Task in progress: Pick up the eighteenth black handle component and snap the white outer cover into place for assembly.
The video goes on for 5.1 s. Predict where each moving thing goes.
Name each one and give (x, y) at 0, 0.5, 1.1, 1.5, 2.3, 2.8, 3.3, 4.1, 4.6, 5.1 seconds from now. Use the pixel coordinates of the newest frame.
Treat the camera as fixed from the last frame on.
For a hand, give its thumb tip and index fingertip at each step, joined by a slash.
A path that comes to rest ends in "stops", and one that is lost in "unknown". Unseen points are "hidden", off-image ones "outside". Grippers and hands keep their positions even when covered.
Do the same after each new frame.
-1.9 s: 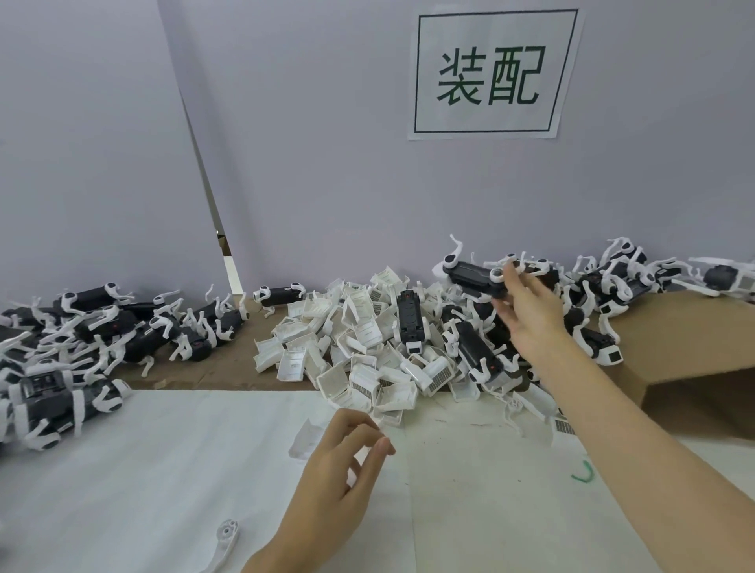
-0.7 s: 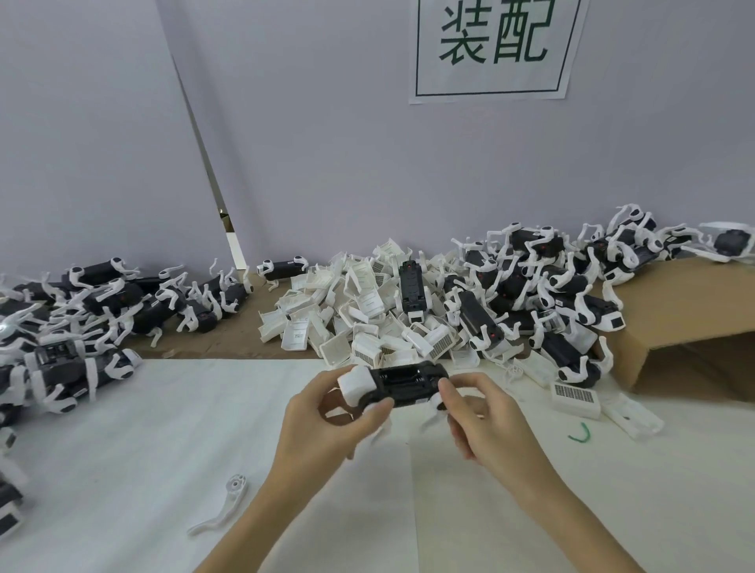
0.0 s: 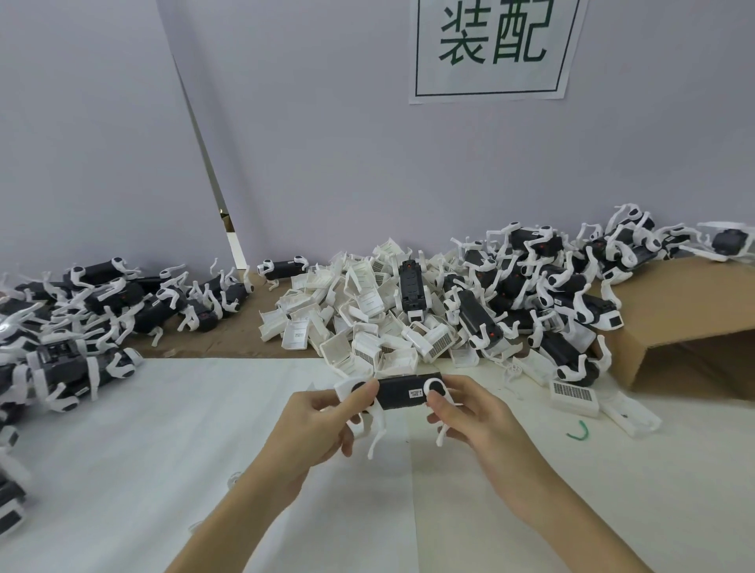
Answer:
black toy body with white legs: (399, 391) (396, 388) (421, 405) (412, 403) (407, 391) (418, 393) (408, 406) (370, 397) (377, 410) (384, 418)
white cover with grille pattern: (398, 360) (398, 360) (398, 360) (398, 360) (398, 360) (398, 360) (398, 360) (398, 360) (439, 362) (410, 379)
left hand: (373, 380)/(366, 421) (383, 422)/(373, 374) (395, 427)/(386, 351) (379, 391)/(365, 354) (399, 411)/(379, 370) (381, 371)/(384, 384) (414, 431)/(401, 390) (338, 367)/(340, 381) (330, 365)/(353, 394) (344, 371)/(364, 392)
right hand: (426, 392)/(422, 382) (431, 406)/(427, 362) (456, 373)/(426, 387) (435, 381)/(446, 339) (424, 396)/(428, 358) (447, 383)/(422, 383) (415, 409)/(434, 356) (422, 381)/(413, 363) (436, 364)/(438, 355) (408, 394)/(407, 363)

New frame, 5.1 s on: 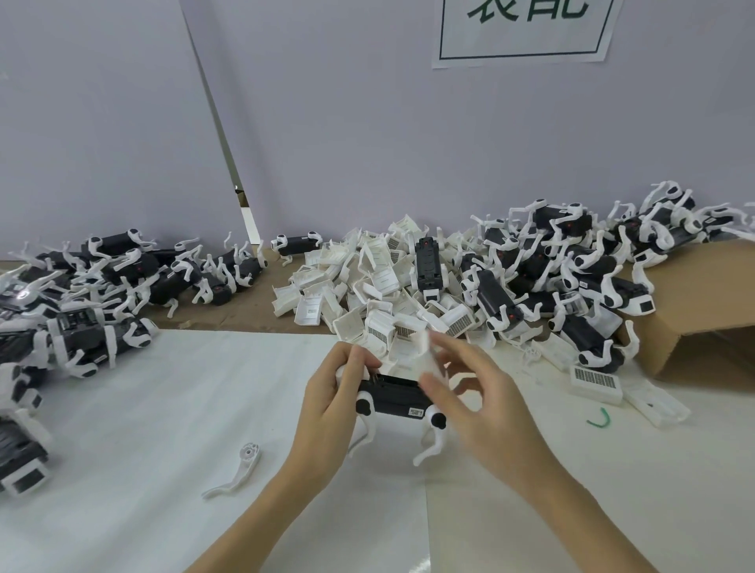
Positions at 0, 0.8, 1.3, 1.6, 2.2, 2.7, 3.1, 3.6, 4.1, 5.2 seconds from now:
black toy body with white legs: (398, 397) (402, 397) (401, 397) (404, 397) (412, 389) (408, 391) (433, 398) (410, 391) (420, 397) (437, 390)
white cover with grille pattern: (427, 358) (409, 388) (408, 389) (416, 392) (419, 393) (415, 396) (439, 386) (416, 385) (427, 389) (448, 391)
left hand: (358, 348)/(378, 370) (410, 402)/(391, 363) (408, 406)/(392, 363) (413, 409)/(396, 364) (405, 390)/(391, 342) (402, 390)/(389, 344) (430, 420)/(420, 358) (409, 402)/(405, 366) (428, 414)/(412, 354) (431, 408)/(413, 355)
right hand: (424, 374)/(423, 341) (406, 419)/(402, 359) (410, 420)/(407, 361) (404, 424)/(403, 363) (424, 396)/(418, 364) (417, 396)/(417, 374) (455, 364)/(433, 374) (408, 416)/(411, 369) (419, 414)/(411, 356) (457, 371)/(451, 331)

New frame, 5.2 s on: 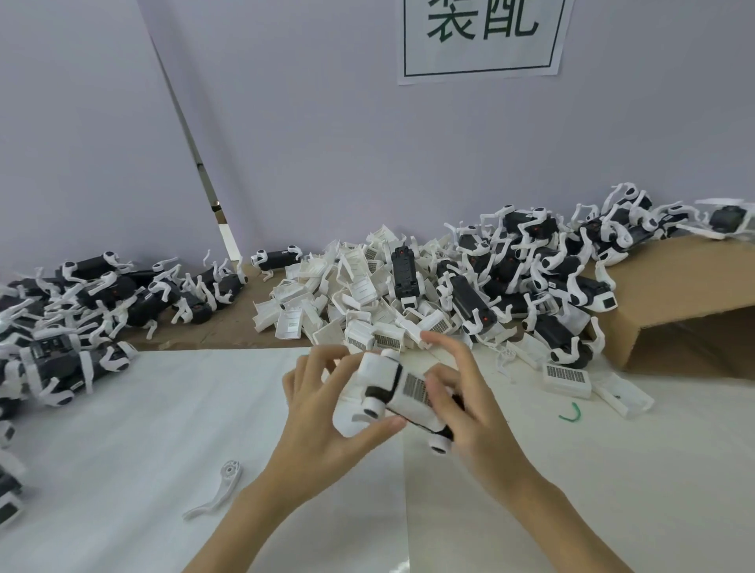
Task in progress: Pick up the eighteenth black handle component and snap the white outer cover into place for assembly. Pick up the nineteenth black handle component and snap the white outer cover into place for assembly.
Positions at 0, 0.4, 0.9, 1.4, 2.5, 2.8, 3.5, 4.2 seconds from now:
black toy body with white legs: (407, 396) (394, 387) (391, 375) (494, 263) hidden hidden (627, 254) (627, 254)
white cover with grille pattern: (414, 396) (405, 382) (394, 366) hidden hidden hidden hidden hidden
black toy body with white legs: (145, 310) (145, 310) (145, 310) (145, 310) (139, 300) (138, 299) (340, 363) (409, 368)
left hand: (402, 413)/(386, 363) (413, 422)/(388, 359) (356, 369)/(343, 327) (339, 359)/(360, 339) (179, 320)/(148, 275) (190, 317)/(162, 289) (360, 382)/(356, 355) (372, 372)/(366, 344)
right hand: (427, 376)/(421, 337) (417, 387)/(392, 373) (398, 380)/(392, 362) (530, 242)/(487, 257) (373, 319)/(349, 325) (370, 321)/(345, 326) (379, 356)/(367, 347) (461, 376)/(436, 372)

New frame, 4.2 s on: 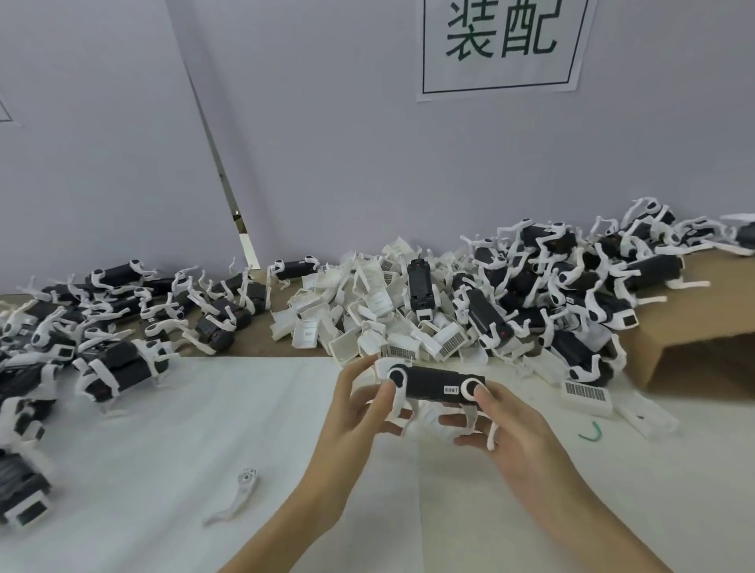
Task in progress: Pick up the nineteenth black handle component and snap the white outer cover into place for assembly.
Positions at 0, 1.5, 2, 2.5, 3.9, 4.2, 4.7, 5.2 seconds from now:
black toy body with white legs: (431, 384) (433, 409) (429, 398) (427, 401) (425, 403) (421, 412) (417, 405) (429, 404)
left hand: (390, 385)/(383, 356) (405, 397)/(409, 391) (401, 425)/(398, 367) (397, 386)/(411, 397) (399, 410)/(382, 351) (401, 434)/(394, 353) (392, 391)/(396, 386) (405, 403)/(395, 358)
right hand: (479, 391)/(452, 386) (444, 404)/(466, 372) (470, 437)/(454, 366) (463, 401)/(448, 370) (433, 441)/(437, 381) (446, 446)/(457, 379) (455, 398)/(442, 416) (468, 397)/(447, 431)

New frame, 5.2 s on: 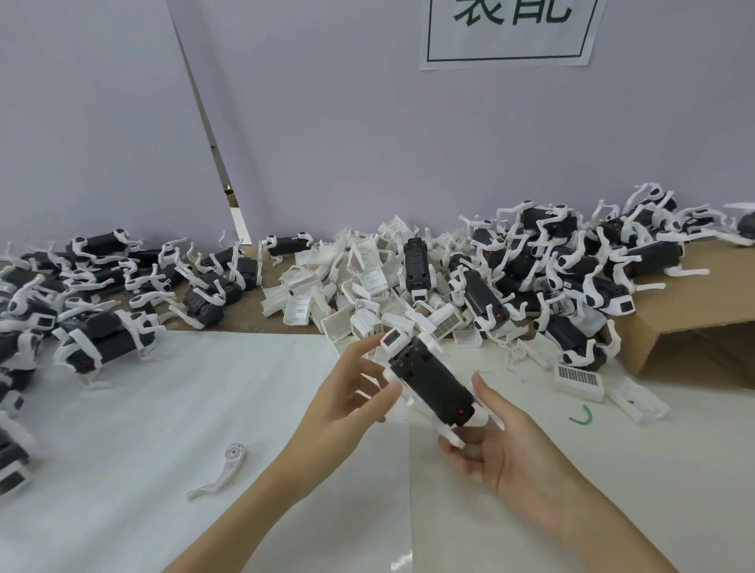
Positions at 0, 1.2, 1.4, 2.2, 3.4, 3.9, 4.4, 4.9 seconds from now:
black toy body with white legs: (429, 380) (413, 382) (415, 386) (368, 395) (388, 402) (396, 404) (398, 398) (409, 394)
white cover with grille pattern: hidden (442, 369) (442, 369) (442, 369) (410, 372) (395, 402) (398, 404) (412, 389)
left hand: (398, 382)/(390, 335) (377, 366)/(389, 339) (399, 380)/(405, 343) (363, 359)/(354, 359) (336, 347)/(368, 366) (372, 360)/(379, 363) (391, 389)/(389, 354) (406, 408)/(390, 335)
right hand: (462, 377)/(439, 411) (483, 393)/(443, 364) (453, 382)/(420, 375) (375, 458)/(381, 369) (420, 382)/(414, 356) (388, 427)/(390, 389) (409, 405)/(407, 385) (429, 368)/(421, 373)

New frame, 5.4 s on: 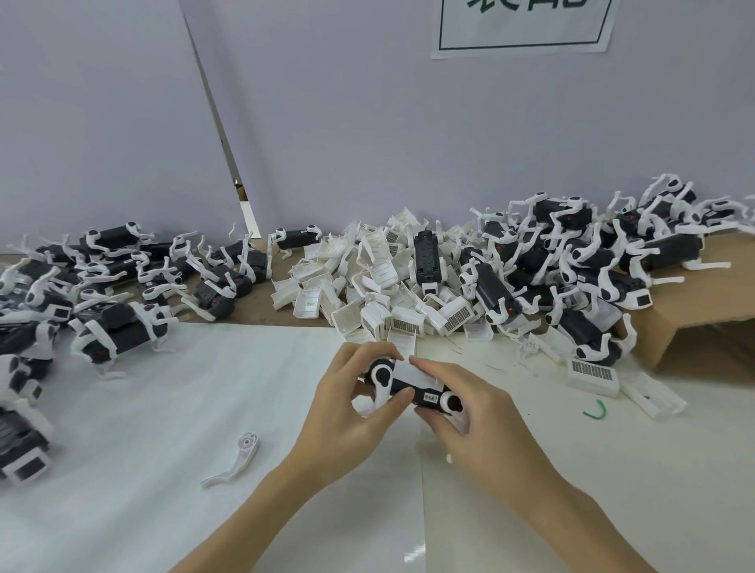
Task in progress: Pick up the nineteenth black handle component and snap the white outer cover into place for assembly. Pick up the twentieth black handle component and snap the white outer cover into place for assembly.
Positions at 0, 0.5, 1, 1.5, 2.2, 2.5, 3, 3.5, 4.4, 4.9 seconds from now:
black toy body with white legs: (412, 388) (438, 378) (415, 376) (409, 381) (613, 183) hidden hidden hidden hidden hidden
black toy body with white legs: (214, 301) (214, 301) (214, 301) (214, 301) (214, 301) (214, 301) (224, 279) (281, 328) (406, 403) (422, 369)
left hand: (409, 388)/(401, 358) (442, 405)/(435, 346) (400, 349)/(398, 347) (405, 410)/(398, 333) (352, 333)/(379, 342) (370, 347)/(378, 362) (244, 311)/(226, 282) (272, 320)/(289, 319) (326, 309)/(362, 337) (396, 354)/(382, 344)
right hand: (419, 410)/(411, 359) (435, 399)/(417, 359) (432, 394)/(423, 347) (443, 416)/(441, 348) (653, 207)/(565, 226) (507, 260)/(473, 266) (423, 306)/(398, 311) (418, 308)/(392, 314) (441, 349)/(415, 357) (456, 353)/(431, 362)

